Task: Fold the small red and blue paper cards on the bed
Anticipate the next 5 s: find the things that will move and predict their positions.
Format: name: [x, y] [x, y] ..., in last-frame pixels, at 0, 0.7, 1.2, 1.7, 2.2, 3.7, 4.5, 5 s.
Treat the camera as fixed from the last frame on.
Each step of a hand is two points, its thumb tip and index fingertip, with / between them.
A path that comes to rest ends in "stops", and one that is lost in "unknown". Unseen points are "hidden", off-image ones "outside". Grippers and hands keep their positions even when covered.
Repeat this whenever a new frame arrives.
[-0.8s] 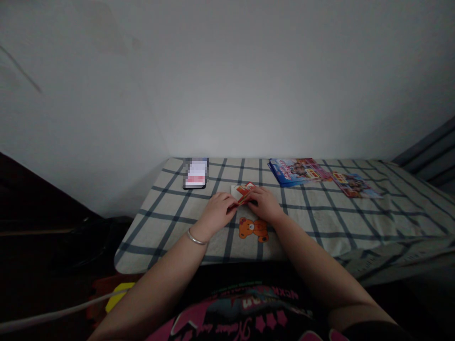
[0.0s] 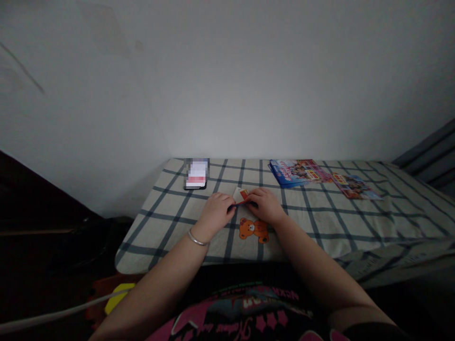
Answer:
left hand: [234, 208]/[235, 207] [236, 207]/[236, 205] [236, 205]/[235, 203] [234, 204]/[234, 203] [233, 203]/[236, 198] [242, 216]/[247, 207] [235, 204]/[233, 208] [229, 202]/[229, 208]
right hand: [248, 205]/[245, 202] [244, 206]/[244, 206] [245, 203]/[247, 203] [244, 200]/[247, 200] [244, 199]/[247, 200] [248, 195]/[250, 196] stops

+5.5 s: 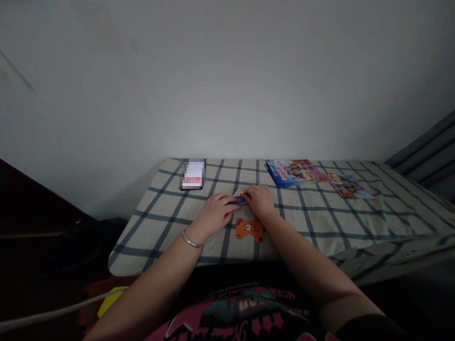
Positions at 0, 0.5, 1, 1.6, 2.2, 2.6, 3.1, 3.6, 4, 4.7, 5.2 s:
right hand: [243, 195]/[246, 196] [242, 194]/[245, 197] [244, 195]/[242, 193] [242, 203]/[239, 202] [243, 203]/[240, 202] [248, 201]/[244, 200] [251, 198]/[249, 199] [252, 197]/[251, 199] [254, 195]/[254, 198] [248, 197]/[247, 198] [247, 199]/[247, 201]

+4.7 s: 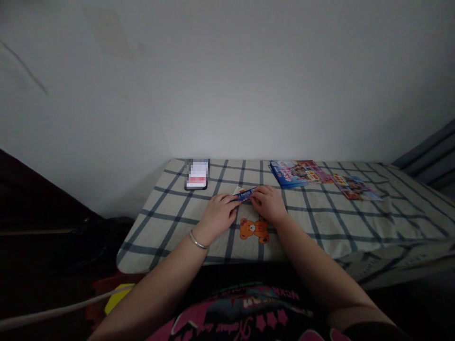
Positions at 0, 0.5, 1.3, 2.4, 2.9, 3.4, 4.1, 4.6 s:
left hand: [234, 210]/[242, 204] [234, 210]/[242, 203] [234, 210]/[242, 203] [233, 209]/[242, 203] [233, 210]/[242, 203] [233, 210]/[241, 203] [232, 209]/[241, 203] [230, 204]/[232, 194]
right hand: [251, 197]/[251, 198] [251, 199]/[251, 202] [262, 192]/[264, 197] [251, 200]/[246, 196] [254, 197]/[251, 192] stops

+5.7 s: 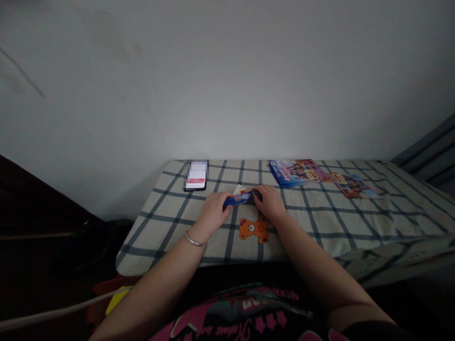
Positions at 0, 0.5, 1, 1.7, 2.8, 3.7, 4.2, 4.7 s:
left hand: [228, 206]/[233, 198] [230, 205]/[236, 199] [233, 210]/[242, 206] [232, 209]/[239, 205] [233, 209]/[239, 206] [234, 209]/[237, 207] [234, 210]/[239, 208] [235, 213]/[240, 213]
right hand: [255, 195]/[252, 190] [254, 196]/[249, 190] [253, 194]/[249, 191] [249, 200]/[246, 199] [239, 210]/[237, 208] [242, 212]/[240, 210] [244, 207]/[244, 209] [244, 207]/[243, 208]

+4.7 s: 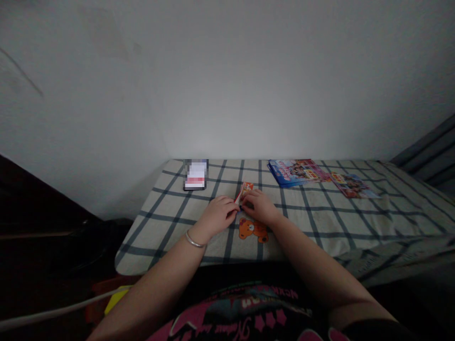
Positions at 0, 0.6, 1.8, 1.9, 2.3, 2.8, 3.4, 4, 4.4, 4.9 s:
right hand: [243, 207]/[243, 208] [243, 207]/[242, 206] [244, 207]/[242, 206] [244, 207]/[242, 206] [243, 207]/[242, 206] [245, 208]/[242, 198] [253, 206]/[243, 197] [249, 204]/[246, 194] [249, 208]/[242, 197] [247, 208]/[241, 198]

